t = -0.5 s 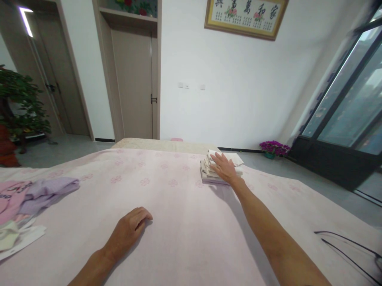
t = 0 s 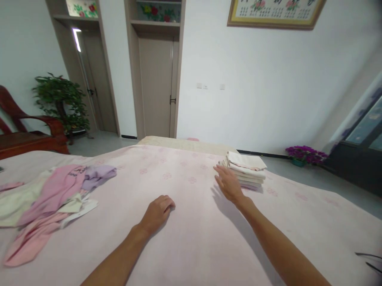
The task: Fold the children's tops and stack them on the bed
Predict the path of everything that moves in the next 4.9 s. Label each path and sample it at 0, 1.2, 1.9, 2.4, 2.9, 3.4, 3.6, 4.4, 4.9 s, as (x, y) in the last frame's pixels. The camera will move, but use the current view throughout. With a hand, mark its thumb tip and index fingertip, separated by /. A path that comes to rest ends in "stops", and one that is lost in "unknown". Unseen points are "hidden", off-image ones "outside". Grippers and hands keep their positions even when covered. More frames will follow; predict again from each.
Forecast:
pink child's top with cream sleeves: (55, 191) hidden (166, 233) (188, 229) (182, 232) (178, 260) (178, 262) (180, 247) (172, 240)
right hand: (217, 177)/(214, 168) (199, 214)/(198, 202) (211, 204)/(205, 201) (203, 211)/(201, 205) (198, 243)/(193, 236) (189, 236)/(185, 219) (191, 243)/(185, 233) (192, 214)/(192, 214) (207, 199)/(201, 196)

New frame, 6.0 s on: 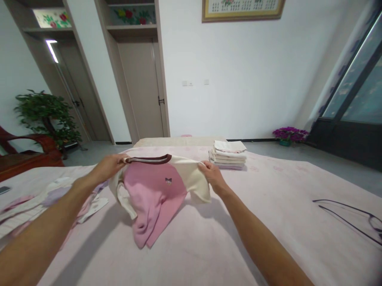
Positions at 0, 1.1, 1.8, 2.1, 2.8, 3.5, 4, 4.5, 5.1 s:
pink child's top with cream sleeves: (154, 193) (168, 217) (177, 215) (179, 215) (180, 217) stops
left hand: (131, 163)/(132, 163) (139, 162)/(137, 166) (161, 175)/(163, 173) (183, 187)/(184, 179) (183, 188)/(184, 178) (183, 187)/(184, 178) (183, 187)/(184, 178) (183, 187)/(183, 179) (177, 186)/(179, 182)
right hand: (197, 165)/(196, 170) (219, 154)/(221, 159) (212, 171)/(216, 177) (223, 179)/(227, 181) (239, 176)/(239, 178) (190, 184)/(191, 177) (189, 180)/(190, 173) (212, 181)/(214, 174) (190, 184)/(193, 176)

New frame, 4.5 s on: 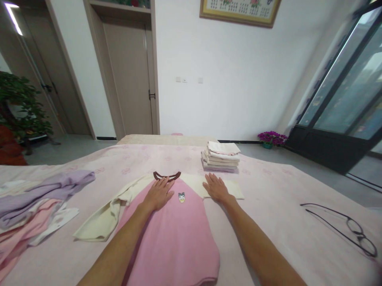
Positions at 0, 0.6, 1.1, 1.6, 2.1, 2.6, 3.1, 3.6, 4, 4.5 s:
pink child's top with cream sleeves: (171, 224) (171, 224) (162, 225) (161, 226) (161, 225) (161, 225) (161, 225) (161, 225) (161, 225) (162, 229)
left hand: (173, 191)/(174, 182) (167, 191)/(170, 186) (96, 214)/(95, 209) (83, 180)/(82, 182) (108, 186)/(112, 180) (99, 200)/(103, 192) (91, 193)/(94, 190) (152, 209)/(153, 195) (141, 237)/(149, 214) outside
right hand: (205, 185)/(207, 176) (182, 189)/(185, 179) (179, 194)/(181, 184) (180, 194)/(181, 185) (180, 194)/(181, 185) (180, 194)/(181, 186) (179, 194)/(181, 184) (173, 201)/(175, 187) (174, 217)/(174, 199) (214, 278)/(213, 270)

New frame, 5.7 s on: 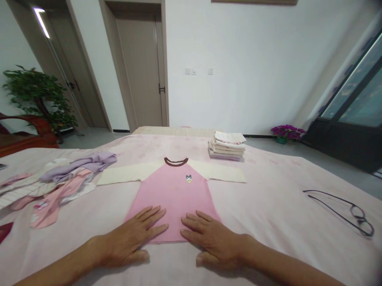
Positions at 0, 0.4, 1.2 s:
left hand: (149, 264)/(168, 230) (148, 171)/(150, 172) (155, 163)/(153, 164)
right hand: (197, 270)/(181, 236) (199, 166)/(197, 169) (194, 160)/(196, 161)

